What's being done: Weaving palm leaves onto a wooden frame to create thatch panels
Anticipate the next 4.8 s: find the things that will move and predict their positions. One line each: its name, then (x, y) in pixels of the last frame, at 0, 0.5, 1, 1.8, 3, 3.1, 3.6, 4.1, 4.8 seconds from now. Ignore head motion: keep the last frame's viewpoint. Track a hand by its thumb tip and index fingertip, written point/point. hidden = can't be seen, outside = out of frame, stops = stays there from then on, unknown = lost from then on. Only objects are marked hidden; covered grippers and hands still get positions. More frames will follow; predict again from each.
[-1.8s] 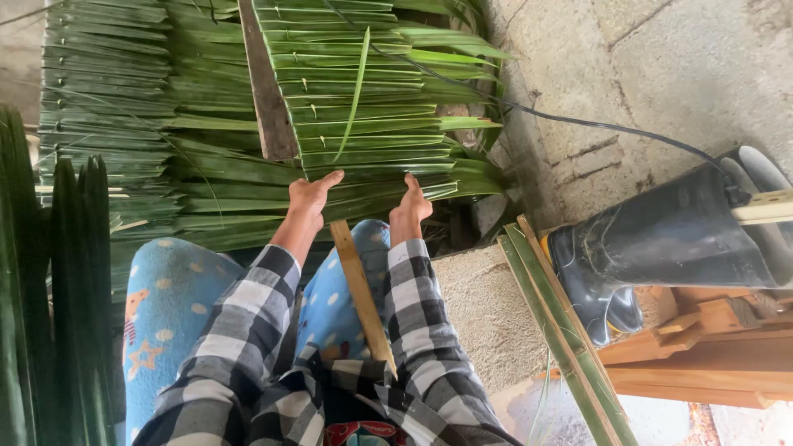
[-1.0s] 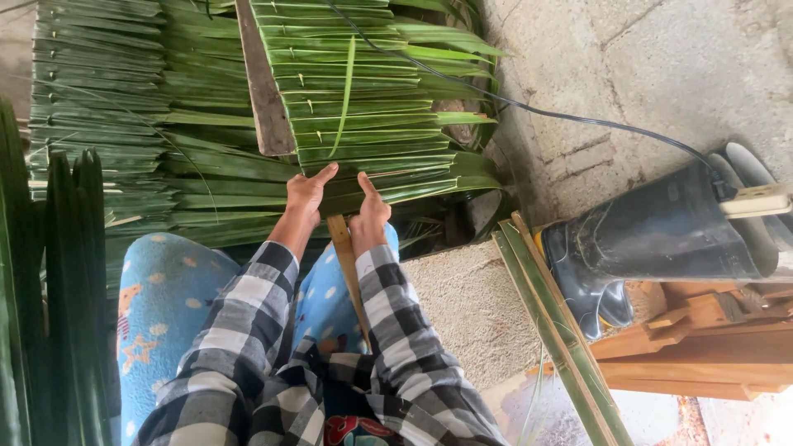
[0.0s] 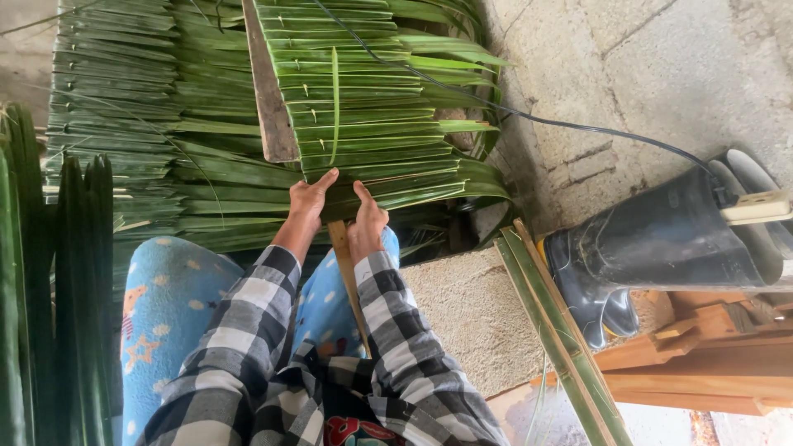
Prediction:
thin green stitching strip: (336, 107) (336, 107) (323, 144) (326, 168) (332, 180) stops
left hand: (342, 174)/(318, 186) (285, 140)/(281, 111) (315, 99)/(310, 75) (329, 174)/(323, 167) (324, 178)/(325, 172) (299, 175)/(298, 165) (328, 228)/(324, 222) (293, 203)/(298, 197) (337, 227)/(335, 218)

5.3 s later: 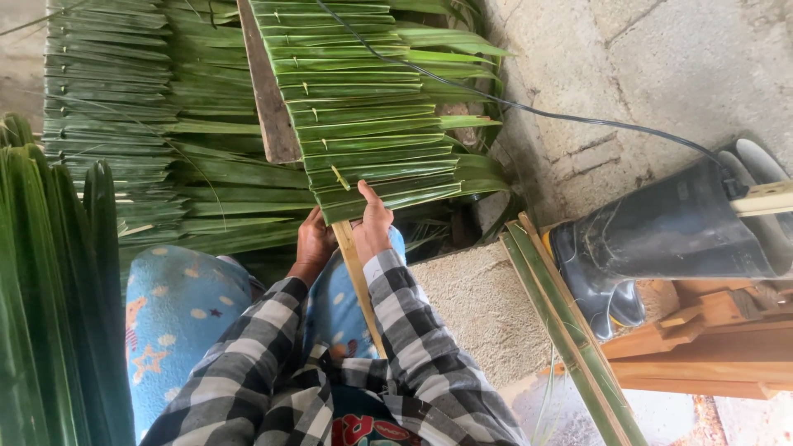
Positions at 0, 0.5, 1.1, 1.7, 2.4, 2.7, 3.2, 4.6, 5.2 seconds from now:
palm thatch panel on wooden slat: (349, 103) (348, 100) (345, 99) (346, 97) (346, 91) (345, 94) (348, 95) (327, 62) (294, 39)
thin green stitching strip: (339, 178) (340, 176) (338, 180) (334, 179) (346, 221) (347, 226) (350, 226) (365, 185) (365, 185)
left hand: (340, 220)/(338, 214) (351, 218)/(345, 215) (316, 205)/(317, 197) (340, 179)/(342, 183) (380, 252)/(385, 255) (391, 261)/(395, 262) (396, 263)/(399, 269) (268, 254)/(288, 259) (248, 260)/(276, 267)
right hand: (354, 176)/(372, 197) (354, 176)/(374, 199) (356, 181)/(377, 204) (360, 182)/(368, 198) (353, 175)/(374, 199) (350, 180)/(371, 202) (346, 179)/(367, 203) (350, 234)/(350, 246) (339, 235)/(339, 248)

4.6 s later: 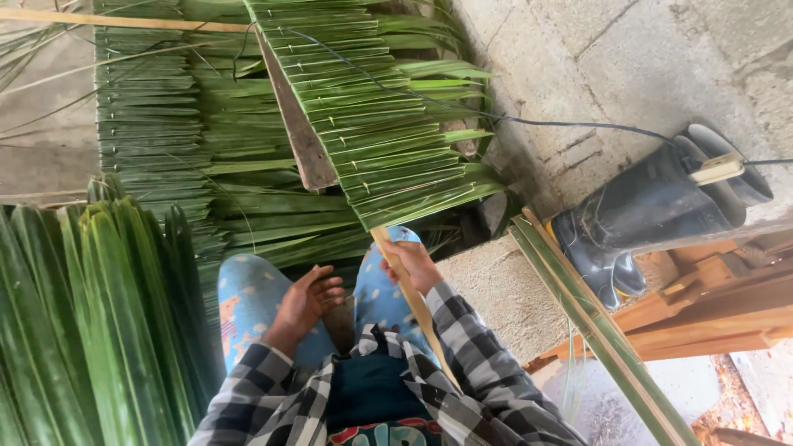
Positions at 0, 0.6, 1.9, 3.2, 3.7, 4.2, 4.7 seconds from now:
palm thatch panel on wooden slat: (353, 105) (333, 95) (350, 82) (330, 73) stops
small bunch of long palm leaves: hidden hidden hidden (213, 293) (219, 353) (239, 369) (237, 374)
left hand: (318, 263)/(331, 267) (306, 268)/(326, 273) (154, 368)/(94, 381) (186, 337)/(190, 321) (145, 370)/(93, 384) (143, 373)/(90, 383) (70, 374)/(40, 404)
right hand: (382, 240)/(382, 250) (375, 241)/(375, 252) (381, 220)/(366, 236) (194, 289)/(210, 259) (218, 331)/(198, 299) (235, 327)/(219, 316) (236, 332)/(217, 317)

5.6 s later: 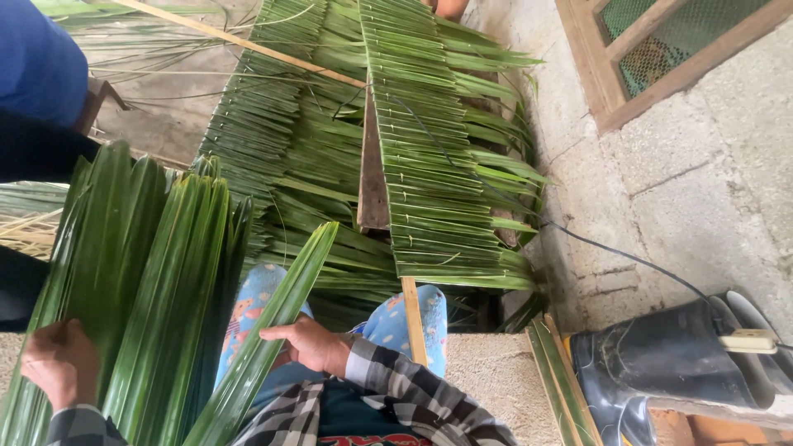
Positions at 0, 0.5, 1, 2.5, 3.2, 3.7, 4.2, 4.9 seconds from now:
small bunch of long palm leaves: (263, 341) (263, 344) (256, 353) (236, 375) (237, 375) (260, 342) (243, 330) (226, 335)
single long palm leaf: hidden hidden hidden hidden hidden hidden (112, 278) (176, 294)
left hand: (70, 323)/(82, 326) (61, 330)/(66, 340) (53, 374)/(46, 387) (45, 340)/(37, 331) (35, 389)/(15, 404) unknown
right hand: (260, 331)/(245, 315) (263, 330)/(247, 315) (272, 311)/(256, 299) (262, 310)/(249, 303) (262, 309)/(250, 303) (262, 318)/(253, 308) (231, 311)/(229, 308) (263, 320)/(227, 305)

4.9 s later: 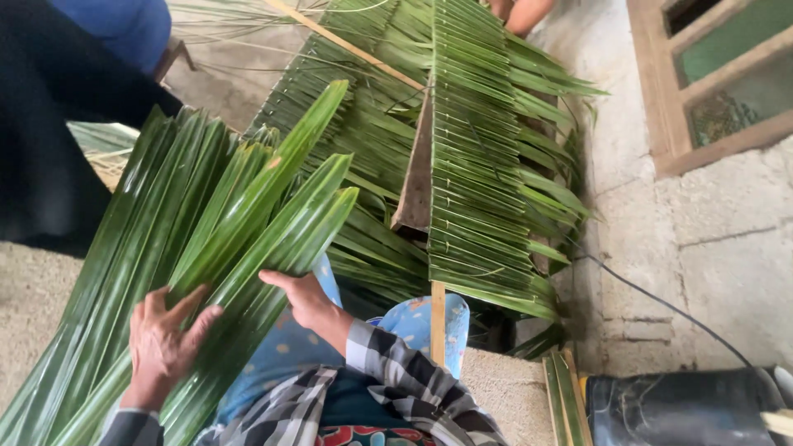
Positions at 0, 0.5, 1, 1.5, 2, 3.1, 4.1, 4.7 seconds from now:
palm thatch panel on wooden slat: (477, 155) (477, 155) (477, 155) (477, 155) (477, 155) (477, 155) (480, 171) (479, 170)
small bunch of long palm leaves: (254, 304) (249, 335) (257, 320) (298, 287) (304, 291) (337, 280) (357, 247) (361, 242)
single long palm leaf: (217, 254) (103, 255) (120, 248) hidden hidden hidden hidden hidden
left hand: (214, 316)/(202, 287) (118, 271)/(111, 247) (157, 265)/(148, 251) (277, 296)/(267, 266) (290, 295)/(283, 259) (325, 294)/(318, 262) (350, 249)/(332, 227) (378, 216)/(375, 204)
right hand: (289, 297)/(260, 275) (306, 302)/(292, 277) (305, 255)/(304, 252) (314, 263)/(318, 251) (323, 265)/(325, 266) (373, 244)/(367, 243) (450, 405)/(451, 415) (436, 411)/(442, 445)

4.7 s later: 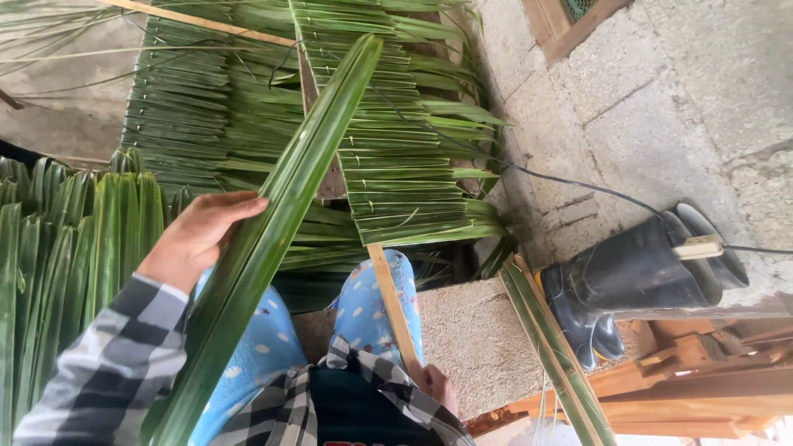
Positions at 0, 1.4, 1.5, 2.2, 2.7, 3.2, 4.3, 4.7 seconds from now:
palm thatch panel on wooden slat: (372, 118) (400, 148) stops
small bunch of long palm leaves: (260, 242) (275, 320) (275, 321) (284, 296) (282, 292) (275, 297) (256, 300) (258, 305)
left hand: (264, 209)/(262, 196) (401, 283)/(388, 268) (392, 280)/(379, 266) (345, 274)/(340, 257) (331, 274)/(328, 257) (330, 277)/(328, 259) (322, 274)/(327, 266) (328, 282)/(328, 282)
right hand: (412, 364)/(428, 391) (411, 271)/(403, 272) (406, 266)/(403, 270) (389, 252)/(398, 257) (398, 254)/(388, 263) (396, 251)/(391, 262) (392, 253)/(396, 263) (392, 255)/(397, 264)

